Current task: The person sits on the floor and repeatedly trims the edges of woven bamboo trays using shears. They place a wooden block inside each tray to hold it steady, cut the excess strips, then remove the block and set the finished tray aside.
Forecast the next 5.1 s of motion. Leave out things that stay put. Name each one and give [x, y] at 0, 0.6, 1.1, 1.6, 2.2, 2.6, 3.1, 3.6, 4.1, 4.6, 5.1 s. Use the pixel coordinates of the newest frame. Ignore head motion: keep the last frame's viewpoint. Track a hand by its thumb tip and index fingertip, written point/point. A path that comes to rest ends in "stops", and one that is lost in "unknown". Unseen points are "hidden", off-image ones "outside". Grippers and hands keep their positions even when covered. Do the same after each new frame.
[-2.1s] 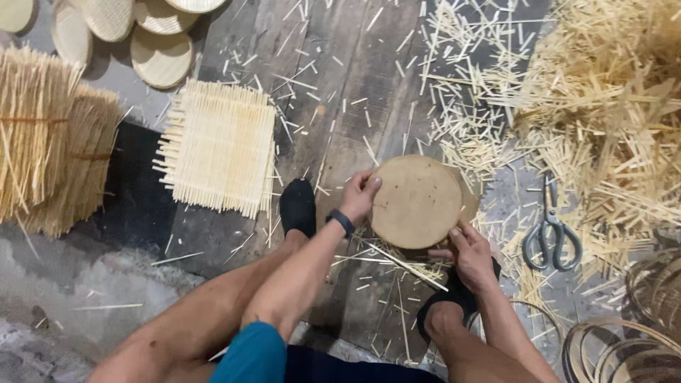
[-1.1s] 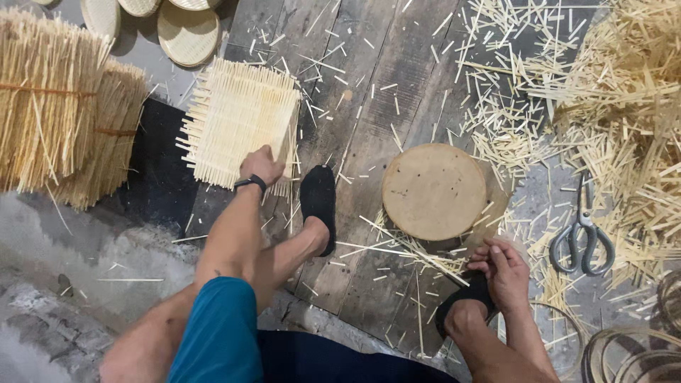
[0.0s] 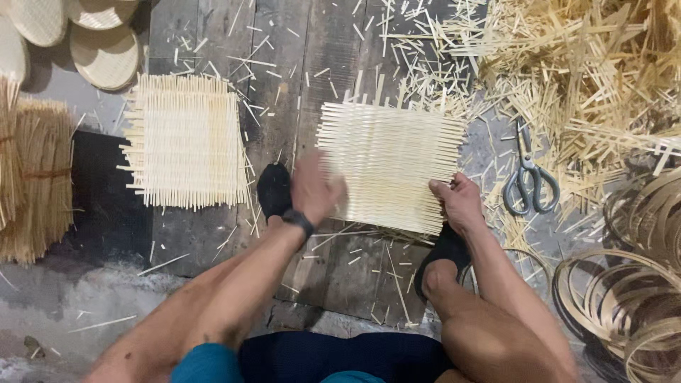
thin bamboo hoop: hidden hidden outside [640, 211] [496, 186] [453, 185] [416, 188] [392, 164] stops
left hand: [339, 184]/[325, 159] [335, 169]/[323, 158] [278, 147]/[266, 138] [395, 157]/[397, 139] [399, 190]/[417, 187] [353, 155]/[361, 133] [335, 139]/[335, 167] [339, 148]/[338, 142] [344, 160]/[338, 154] stops
right hand: [432, 183]/[434, 176] [520, 196]/[529, 189] outside [627, 365]/[660, 347] [596, 224]/[602, 176] [588, 181]/[539, 175] [523, 171]/[490, 183] [446, 161]/[453, 151] [442, 165]/[447, 155] stops

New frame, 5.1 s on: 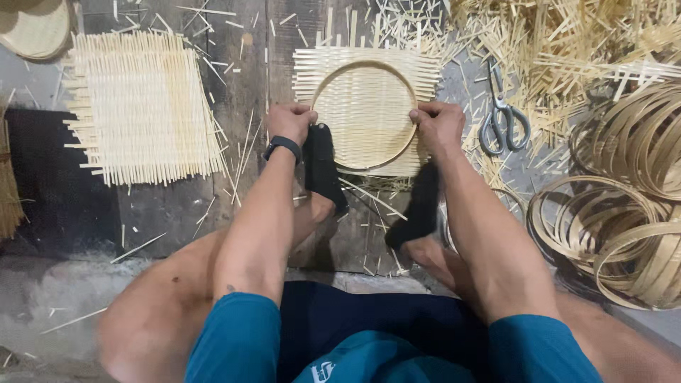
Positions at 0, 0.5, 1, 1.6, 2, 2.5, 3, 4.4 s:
woven bamboo mat: [364, 112] [364, 112] [376, 104] [366, 107] [367, 106] [356, 117] [367, 148] [397, 113]
thin bamboo hoop: [364, 115] [367, 118] [377, 111] [367, 113] [367, 112] [355, 122] [364, 147] [392, 116]
grey metal shears: [500, 111] [500, 111] [500, 111] [500, 111] [500, 111] [500, 111] [500, 111] [500, 136]
left hand: [312, 116]/[306, 112] [320, 105]/[308, 95] [360, 62]/[363, 58] [356, 56]/[352, 63] [352, 58]/[340, 53] [317, 92]/[315, 94] [364, 123]/[354, 100] [399, 141]/[379, 76]
right hand: [414, 114]/[418, 107] [407, 110]/[419, 90] [347, 164]/[344, 123] [376, 59]/[375, 63] [369, 27]/[364, 28] [330, 61]/[354, 74] [541, 107]/[553, 100] [478, 153]/[483, 160]

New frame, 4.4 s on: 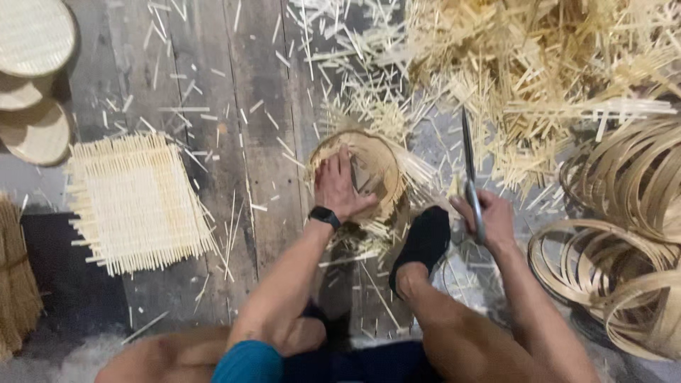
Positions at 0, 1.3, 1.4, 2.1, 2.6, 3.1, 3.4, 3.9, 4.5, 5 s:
round wooden block: [362, 172] [367, 181] [367, 180] [367, 187] [359, 181] [363, 183] stops
woven bamboo mat: [360, 176] [365, 184] [365, 183] [363, 189] [355, 182] [361, 182] stops
grey metal shears: [471, 186] [417, 167] [422, 170] [423, 167] [422, 164] [418, 162] [425, 166] [425, 165] [417, 168] [416, 163]
left hand: [371, 197]/[341, 141] [381, 211]/[368, 154] [379, 213]/[368, 155] [358, 218]/[387, 172] [384, 193]/[367, 157] [375, 211]/[379, 172] [379, 205]/[342, 157] [362, 216]/[364, 158] [357, 220]/[378, 172] [368, 211]/[358, 160]
right hand: [455, 202]/[463, 207] [426, 182]/[446, 170] [432, 180]/[446, 171] [428, 184]/[450, 169] [424, 181]/[446, 164] [428, 178]/[446, 169] [433, 181]/[448, 167] [439, 177]/[446, 168] [431, 170]/[439, 167] [425, 186]/[439, 166]

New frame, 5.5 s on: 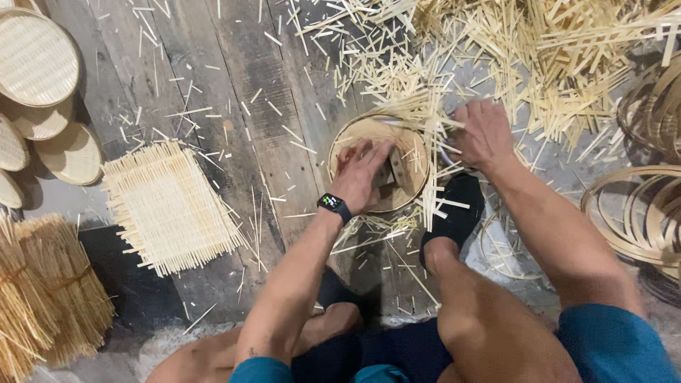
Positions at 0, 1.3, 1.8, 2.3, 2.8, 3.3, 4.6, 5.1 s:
round wooden block: [379, 163] [377, 162] [379, 162] [388, 164] [385, 167] [383, 167] [400, 151] [433, 160]
woven bamboo mat: [379, 162] [377, 161] [380, 161] [389, 163] [386, 166] [383, 167] [387, 146] [342, 180]
thin bamboo hoop: [379, 162] [377, 161] [380, 161] [389, 163] [386, 166] [383, 167] [387, 146] [342, 180]
grey metal shears: [438, 130] [526, 86] [540, 105] stops
left hand: [375, 196]/[394, 138] [397, 197]/[386, 145] [369, 127]/[356, 106] [384, 127]/[379, 116] [378, 127]/[371, 117] [342, 164]/[339, 163] [349, 158]/[359, 139] [309, 185]/[311, 187]
right hand: [455, 139]/[467, 122] [503, 101]/[528, 113] [452, 155]/[465, 169] [429, 152]/[429, 151] [426, 153]/[430, 156] [428, 160]/[433, 157] [413, 158]/[407, 146] [471, 162]/[442, 149]

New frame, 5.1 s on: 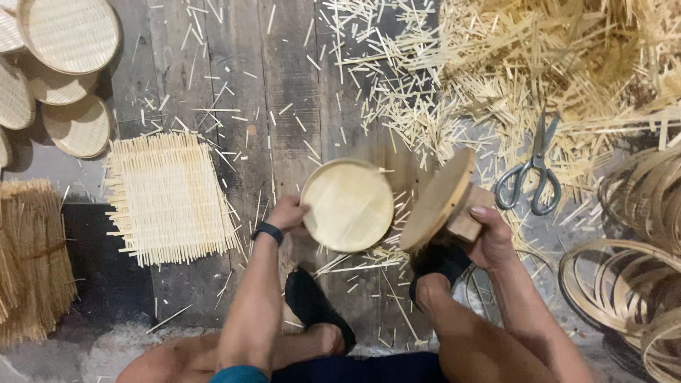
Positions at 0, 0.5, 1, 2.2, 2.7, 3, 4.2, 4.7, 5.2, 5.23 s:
round wooden block: [444, 202] [447, 220] [365, 187] [366, 185] [366, 185] [366, 185] hidden hidden hidden hidden
woven bamboo mat: [347, 205] outside stops
thin bamboo hoop: [347, 205] outside stops
woven bamboo mat: [172, 199] [172, 199] [172, 199] [164, 201] [160, 201] [94, 188] [370, 179] [381, 200] stops
left hand: [310, 205]/[310, 207] [285, 123]/[301, 129] [328, 176]/[325, 171] [220, 216]/[188, 212] [195, 221]/[182, 212] [101, 205]/[95, 206] [322, 192]/[316, 184] [277, 179]/[266, 171] [265, 184]/[256, 176] [265, 184]/[256, 176]
right hand: [477, 210]/[449, 194] [482, 228]/[458, 215] [398, 205]/[390, 200] [424, 215]/[416, 219] [425, 215]/[418, 218] [424, 212]/[416, 212] [417, 195]/[422, 183] outside outside outside

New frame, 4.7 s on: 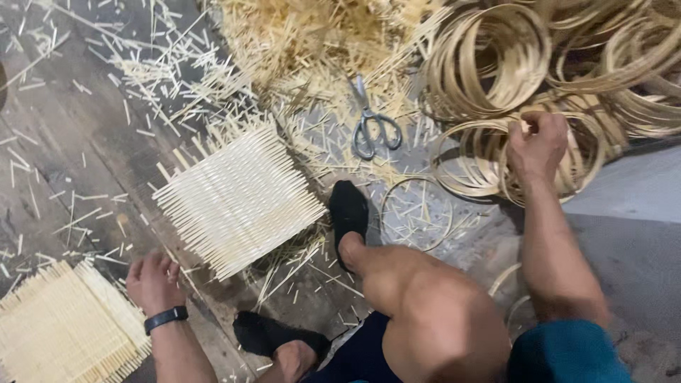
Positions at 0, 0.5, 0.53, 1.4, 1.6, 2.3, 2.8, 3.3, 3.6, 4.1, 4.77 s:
thin bamboo hoop: [548, 156] [562, 166] [562, 164] [590, 157] [597, 111] [622, 50] [264, 253] [202, 237] [229, 278] [233, 259] [221, 209]
left hand: [158, 253]/[144, 254] [143, 264]/[133, 263] [144, 264]/[133, 263] [131, 262]/[119, 256] [129, 263]/[117, 255] [122, 264]/[107, 253] [154, 227]/[195, 219] [73, 249]/[115, 275] [95, 257]/[124, 278] [139, 234]/[149, 262] [160, 223]/[162, 225]
right hand: [515, 126]/[526, 120] [552, 160]/[578, 158] [545, 164]/[569, 163] [623, 161]/[629, 152] [611, 130]/[610, 122] outside [267, 174]/[259, 151] [279, 155]/[261, 184] [271, 173]/[274, 210] [258, 169]/[293, 192] [271, 173]/[270, 162]

